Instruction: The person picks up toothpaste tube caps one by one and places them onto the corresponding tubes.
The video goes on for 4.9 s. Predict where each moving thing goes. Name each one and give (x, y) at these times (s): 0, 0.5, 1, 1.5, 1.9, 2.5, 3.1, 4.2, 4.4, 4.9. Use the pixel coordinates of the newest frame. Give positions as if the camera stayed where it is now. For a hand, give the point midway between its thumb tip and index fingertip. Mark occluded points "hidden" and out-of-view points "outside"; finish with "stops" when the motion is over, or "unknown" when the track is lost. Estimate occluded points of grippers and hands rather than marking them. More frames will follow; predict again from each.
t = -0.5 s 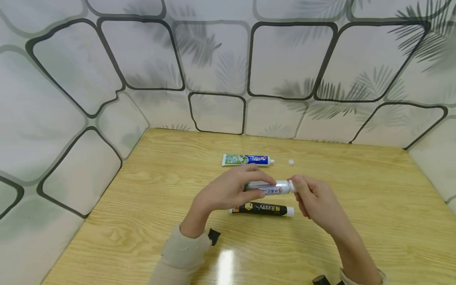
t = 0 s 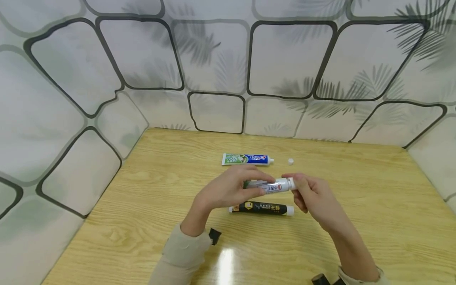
right hand: (287, 177) (286, 176) (289, 181) (290, 184) (291, 180) (288, 185) stops

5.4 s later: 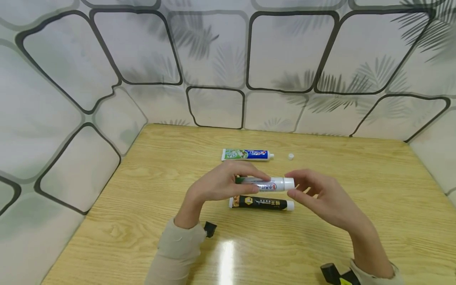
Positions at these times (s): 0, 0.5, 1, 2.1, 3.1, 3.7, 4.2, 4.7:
silver and green toothpaste tube: (260, 184) (260, 185) (260, 186) (265, 185) (274, 175) (275, 173) (280, 170) (275, 172)
wide white toothpaste cap: (289, 184) (289, 185) (289, 184) (295, 182) (315, 171) (317, 168) (320, 167) (313, 170)
left hand: (263, 186) (263, 186) (263, 186) (271, 187) (256, 178) (259, 177) (263, 174) (265, 172)
right hand: (287, 186) (285, 186) (285, 185) (291, 185) (311, 164) (314, 165) (317, 162) (311, 166)

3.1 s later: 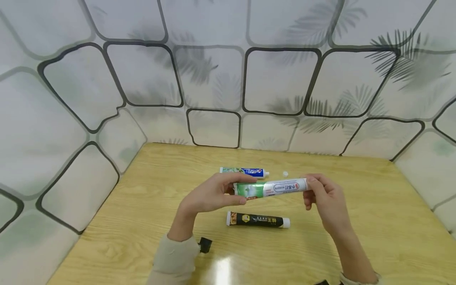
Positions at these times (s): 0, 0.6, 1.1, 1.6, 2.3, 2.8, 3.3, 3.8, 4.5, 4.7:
silver and green toothpaste tube: (269, 188) (270, 186) (274, 184) (270, 186) (260, 193) (262, 189) (258, 194) stops
wide white toothpaste cap: (306, 184) (308, 182) (310, 181) (304, 184) (288, 189) (289, 190) (282, 196) (285, 195) (282, 197) (282, 197)
left hand: (252, 191) (255, 190) (259, 187) (260, 186) (262, 193) (263, 190) (259, 193) (248, 191) (242, 192) (242, 193)
right hand: (303, 178) (305, 179) (308, 176) (302, 181) (286, 185) (283, 189) (280, 193) (284, 192) stops

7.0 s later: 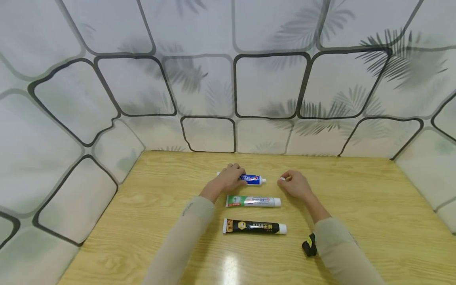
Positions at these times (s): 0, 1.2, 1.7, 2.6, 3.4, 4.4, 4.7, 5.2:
blue and green Crest toothpaste tube: (243, 179) (239, 171) (242, 178) (243, 188) (243, 194) stops
small white toothpaste cap: (282, 179) (287, 174) (292, 176) (289, 184) (285, 187) (282, 190) stops
left hand: (247, 179) (244, 168) (246, 177) (249, 186) (250, 192) stops
right hand: (280, 180) (281, 173) (289, 176) (288, 184) (283, 189) (281, 192) stops

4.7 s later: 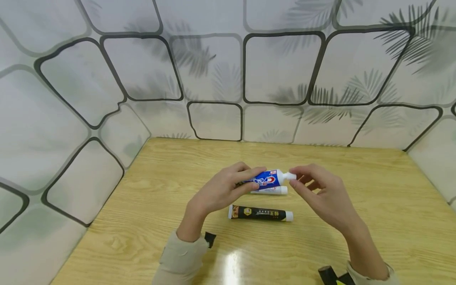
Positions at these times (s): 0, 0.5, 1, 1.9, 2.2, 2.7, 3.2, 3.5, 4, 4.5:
right hand: (290, 179) (289, 180) (287, 180) (288, 182) (288, 182) (292, 185) (290, 171) (286, 182) stops

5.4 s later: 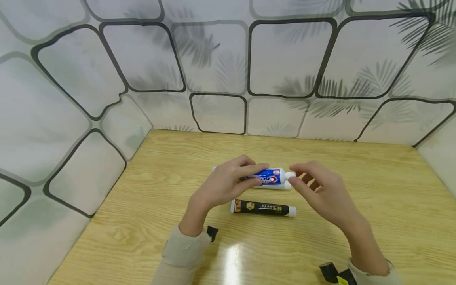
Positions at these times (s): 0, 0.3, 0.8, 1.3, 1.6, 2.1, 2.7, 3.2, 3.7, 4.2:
blue and green Crest toothpaste tube: (252, 176) (252, 177) (252, 176) (251, 176) (250, 176) (252, 178) (256, 176) (270, 169) (268, 159) (269, 161)
small white toothpaste cap: (291, 175) (291, 178) (292, 178) (289, 178) (289, 177) (288, 181) (294, 177) (313, 171) stops
left hand: (264, 175) (263, 176) (265, 175) (265, 176) (262, 175) (264, 177) (269, 176) (251, 165) (238, 149) (240, 149)
right hand: (289, 177) (289, 182) (288, 181) (290, 179) (284, 181) (289, 186) (300, 180) (320, 172) (318, 172) (304, 164)

